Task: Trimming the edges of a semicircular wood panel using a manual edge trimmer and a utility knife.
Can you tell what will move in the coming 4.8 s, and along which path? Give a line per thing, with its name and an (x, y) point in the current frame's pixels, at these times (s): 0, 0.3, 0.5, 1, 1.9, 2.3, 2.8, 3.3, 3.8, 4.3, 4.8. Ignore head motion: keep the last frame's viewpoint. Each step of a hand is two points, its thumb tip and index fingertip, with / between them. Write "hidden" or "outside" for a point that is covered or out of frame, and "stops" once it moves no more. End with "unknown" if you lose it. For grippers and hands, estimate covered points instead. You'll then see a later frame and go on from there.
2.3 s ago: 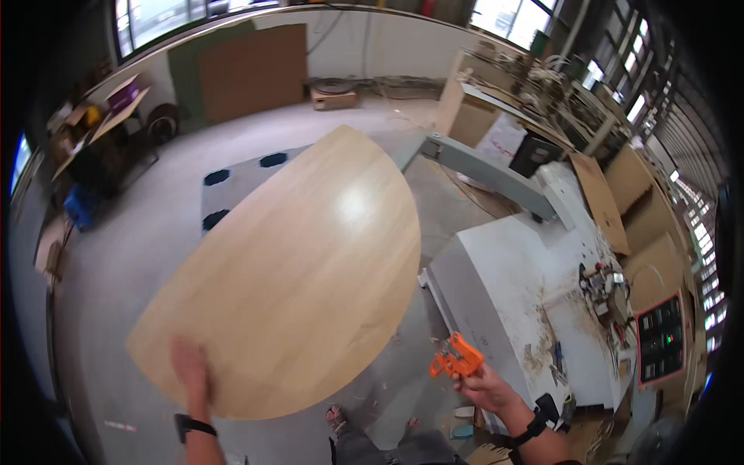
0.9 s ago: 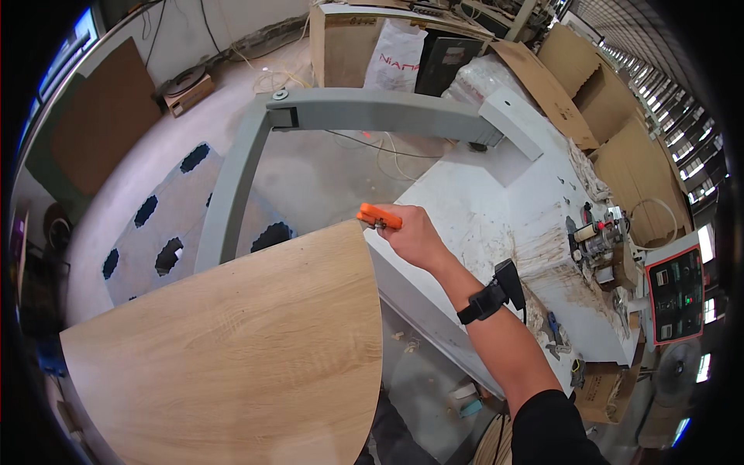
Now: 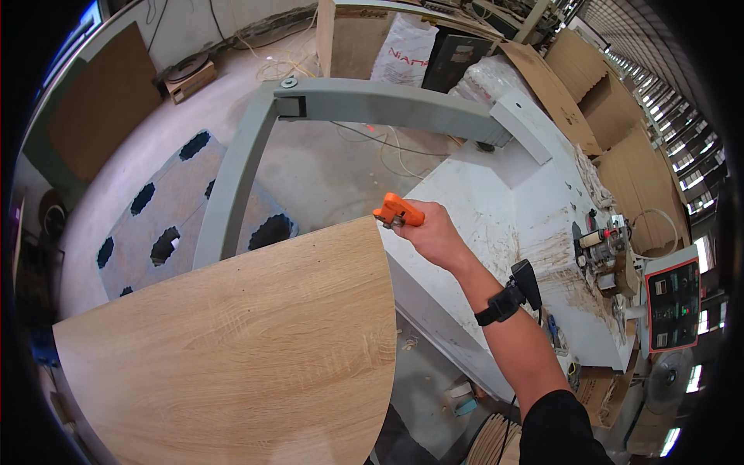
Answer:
semicircular wood panel: (250, 355) (250, 354) (250, 354) (249, 354) (250, 354) (251, 353) (252, 354) (252, 355) (208, 359) (212, 380) (267, 455)
orange manual edge trimmer: (399, 212) (398, 214) (397, 215) (396, 216) (397, 210) (397, 210) (396, 212) (395, 222) (344, 273) (321, 419) outside
right hand: (401, 228)/(387, 209) (397, 225)/(387, 207) (396, 226)/(385, 207) (396, 224)/(384, 205) (398, 225)/(386, 209) (397, 225)/(385, 204) (399, 224)/(384, 206) (408, 226)/(383, 212) (355, 273)/(326, 258) (329, 416)/(305, 412) outside

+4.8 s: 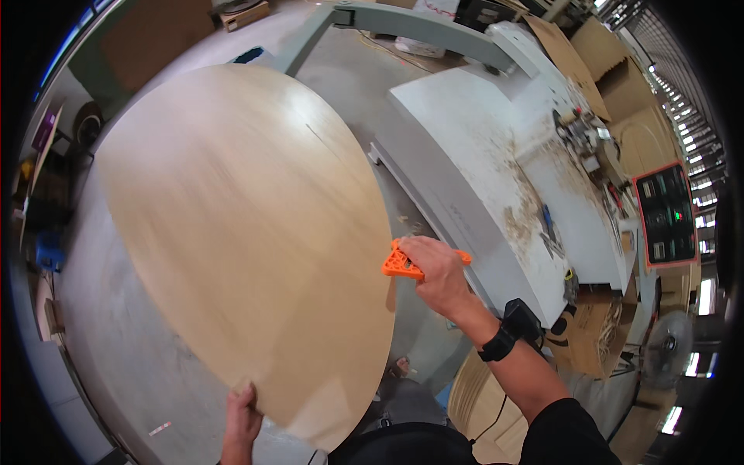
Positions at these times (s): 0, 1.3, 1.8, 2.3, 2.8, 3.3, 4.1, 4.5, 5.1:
semicircular wood panel: (258, 227) (234, 236) (175, 218) (215, 192) (183, 173) (87, 166) (249, 177) (258, 141) (283, 177)
orange manual edge trimmer: (414, 262) (526, 368) (474, 258) (367, 77) (357, 36) (400, 65) (458, 116) (472, 248) (554, 341)
left hand: (249, 383)/(254, 369) (254, 430)/(255, 419) (331, 311)/(325, 278) (134, 325)/(131, 328) (115, 336)/(122, 328) (35, 299)/(30, 281) (255, 329)/(238, 311) (241, 210)/(225, 181) (236, 218)/(222, 186)
right hand: (419, 264)/(404, 245) (528, 357)/(526, 347) (489, 268)/(467, 234) (366, 78)/(356, 76) (357, 29)/(349, 33) outside (398, 186)/(389, 179) (475, 232)/(465, 220) (553, 335)/(550, 326)

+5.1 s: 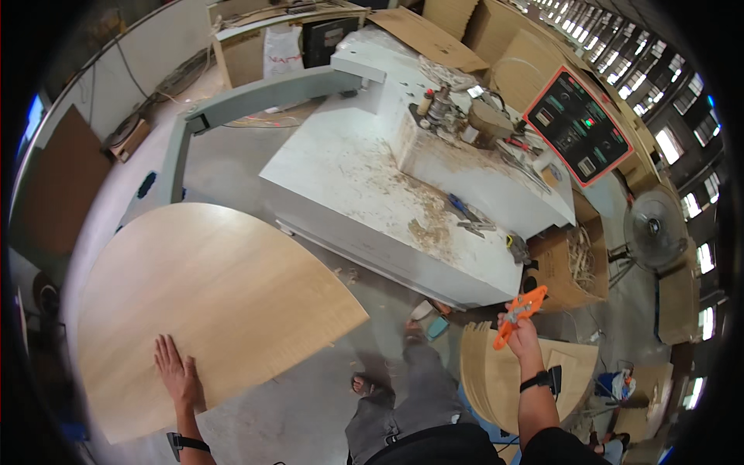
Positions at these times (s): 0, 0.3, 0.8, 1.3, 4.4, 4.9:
semicircular wood panel: (203, 308) (200, 330) (197, 326) (173, 347) hidden hidden
orange manual edge trimmer: (518, 316) (524, 327) (527, 294) (448, 264) (504, 407) (504, 418)
left hand: (187, 357)/(166, 336) (201, 372)/(172, 356) (283, 266)/(266, 241) (253, 364)/(218, 363) unknown
right hand: (514, 312)/(508, 304) (523, 322)/(516, 319) (527, 293)/(523, 288) (450, 266)/(440, 261) (504, 409)/(502, 399) (503, 421)/(501, 417)

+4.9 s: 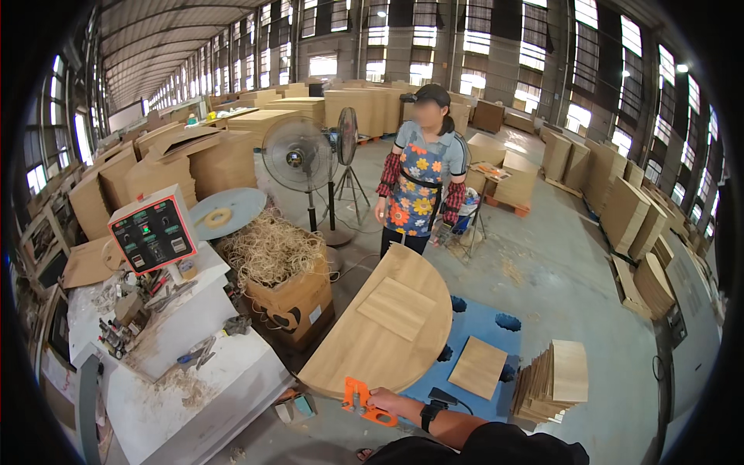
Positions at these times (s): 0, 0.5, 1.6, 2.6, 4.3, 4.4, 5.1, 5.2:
orange manual edge trimmer: (366, 402) (372, 401) (383, 402) (398, 400) (425, 400) (424, 399) (425, 404) (426, 407)
right hand: (368, 405)/(364, 404) (372, 403)/(369, 403) (382, 403)/(382, 403) (398, 400)/(395, 401) (423, 398)/(425, 400) (418, 398)/(422, 402) (422, 409)/(430, 410) (426, 409)/(431, 410)

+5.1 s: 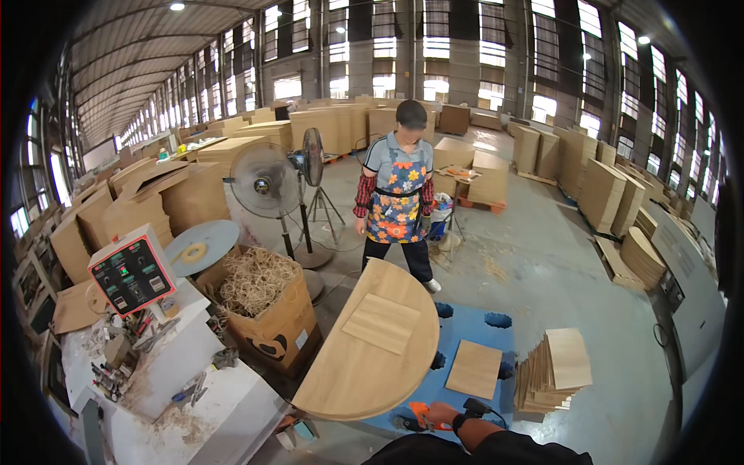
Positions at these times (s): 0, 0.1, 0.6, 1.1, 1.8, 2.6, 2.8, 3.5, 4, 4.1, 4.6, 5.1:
orange manual edge trimmer: (423, 415) (425, 418) (430, 423) (422, 419) (380, 422) outside outside hidden hidden hidden hidden hidden
right hand: (420, 421)/(430, 419) (425, 420)/(430, 419) (431, 428)/(437, 427) (424, 424)/(430, 422) (380, 422)/(368, 419) outside outside unknown

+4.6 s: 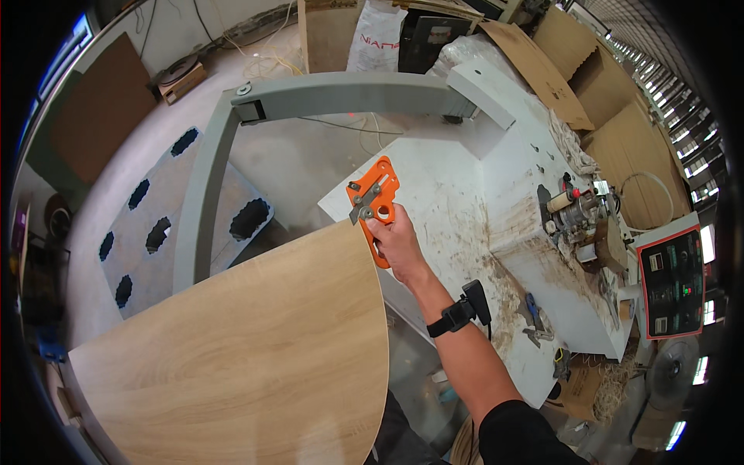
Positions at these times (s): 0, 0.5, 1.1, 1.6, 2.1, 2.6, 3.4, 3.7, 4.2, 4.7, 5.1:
semicircular wood panel: (250, 355) (231, 355) (221, 353) (220, 346) (224, 398) (265, 453) (271, 464) (271, 460) outside outside outside
orange manual edge trimmer: (374, 207) (353, 239) (284, 300) (285, 315) (322, 389) (400, 447) (414, 461) outside outside outside outside
left hand: outside outside/(326, 456) (150, 459)/(132, 455) outside outside outside outside outside outside outside outside
right hand: (370, 222)/(374, 214) (346, 254)/(352, 241) (280, 314)/(287, 300) (281, 329)/(287, 316) (319, 401)/(325, 388) (393, 459)/(399, 444) outside/(414, 458) outside/(414, 463) outside outside outside

